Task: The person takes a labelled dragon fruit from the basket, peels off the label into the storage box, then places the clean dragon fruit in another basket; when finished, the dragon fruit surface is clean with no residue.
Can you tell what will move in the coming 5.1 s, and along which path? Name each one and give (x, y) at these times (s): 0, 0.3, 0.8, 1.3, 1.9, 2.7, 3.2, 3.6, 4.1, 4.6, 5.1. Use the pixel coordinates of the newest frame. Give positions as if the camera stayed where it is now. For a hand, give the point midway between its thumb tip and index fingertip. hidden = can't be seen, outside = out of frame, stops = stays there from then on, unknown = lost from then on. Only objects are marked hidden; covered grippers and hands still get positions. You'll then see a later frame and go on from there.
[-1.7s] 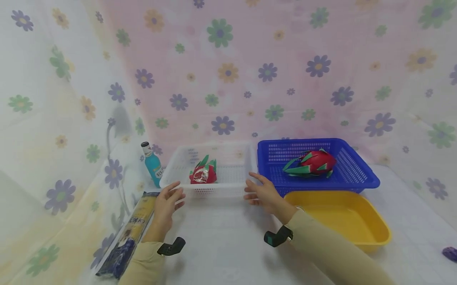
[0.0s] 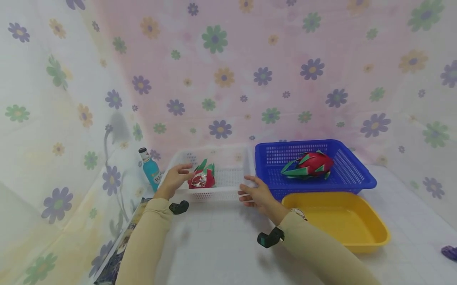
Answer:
round red and white label: (199, 180) (199, 180) (199, 180) (201, 179) (204, 178) (206, 177) (206, 177) (208, 175) (206, 172) (201, 166) (202, 181)
left hand: (196, 170) (199, 173) (200, 174) (201, 176) (207, 176) (211, 176) (213, 176) (213, 176) (212, 172) (205, 163) (207, 177)

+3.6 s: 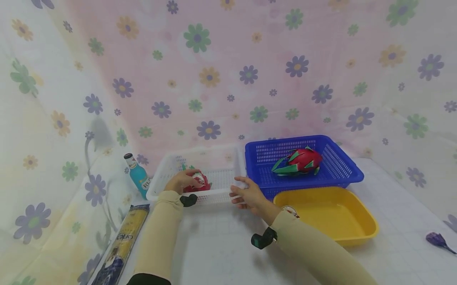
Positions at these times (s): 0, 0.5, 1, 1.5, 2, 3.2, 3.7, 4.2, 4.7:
red dragon fruit with green leaves: (196, 182) (194, 180) (190, 173) (193, 187) (207, 219) (227, 240) (229, 238) (232, 238) (234, 239)
round red and white label: (198, 178) (196, 175) (190, 169) (191, 185) (204, 219) (226, 236) (228, 234) (235, 234) (238, 235)
left hand: (204, 178) (202, 174) (195, 166) (196, 181) (210, 214) (232, 232) (233, 229) (241, 229) (243, 229)
right hand: (238, 183) (238, 183) (238, 182) (238, 182) (238, 183) (238, 183) (238, 183) (238, 187) (241, 217)

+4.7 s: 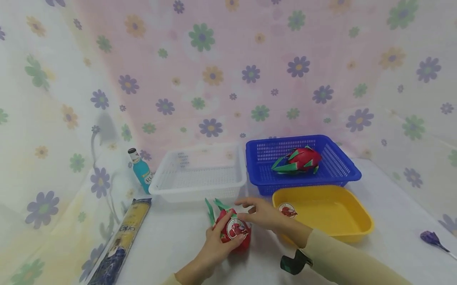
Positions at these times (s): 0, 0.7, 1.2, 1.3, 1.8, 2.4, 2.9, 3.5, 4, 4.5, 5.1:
right hand: (241, 211) (243, 219) (245, 223) (245, 223) (246, 225) (248, 228) (248, 230) (247, 230) (247, 231) (249, 232) (251, 231)

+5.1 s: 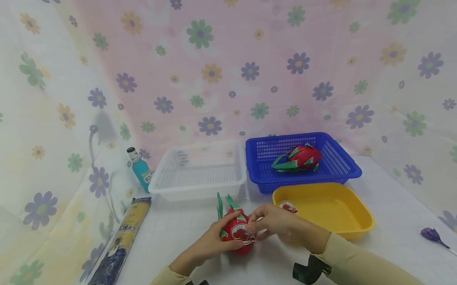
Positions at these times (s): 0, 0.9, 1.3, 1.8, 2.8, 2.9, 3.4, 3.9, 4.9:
round red and white label: (243, 234) (276, 209) (306, 202) (309, 206) (307, 208) stops
right hand: (251, 230) (284, 205) (315, 199) (317, 202) (318, 207) (318, 207) (317, 209) (316, 208) (314, 202)

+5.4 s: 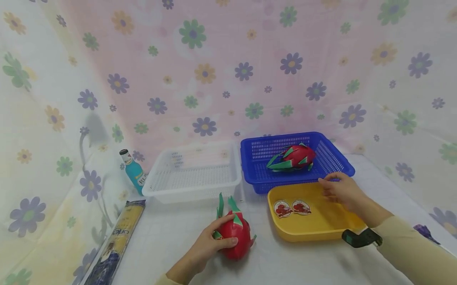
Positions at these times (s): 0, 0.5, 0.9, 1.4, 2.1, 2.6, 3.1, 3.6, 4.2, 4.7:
red dragon fruit with green leaves: (234, 235) (233, 235) (234, 235) (234, 235) (234, 235) (235, 237) (236, 229) (238, 196) (246, 167) (254, 149)
left hand: (240, 228) (238, 228) (238, 229) (238, 229) (238, 229) (238, 229) (238, 220) (242, 189) (250, 159) (259, 141)
right hand: (327, 180) (339, 170) (334, 168) stops

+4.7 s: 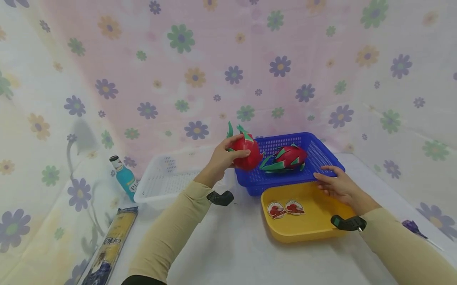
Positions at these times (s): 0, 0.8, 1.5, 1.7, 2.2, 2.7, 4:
red dragon fruit with green leaves: (246, 151) (253, 140) (255, 147) (256, 149) (257, 156) (257, 158) (258, 170)
left hand: (250, 143) (261, 131) (264, 139) (264, 141) (266, 148) (267, 152) (258, 157)

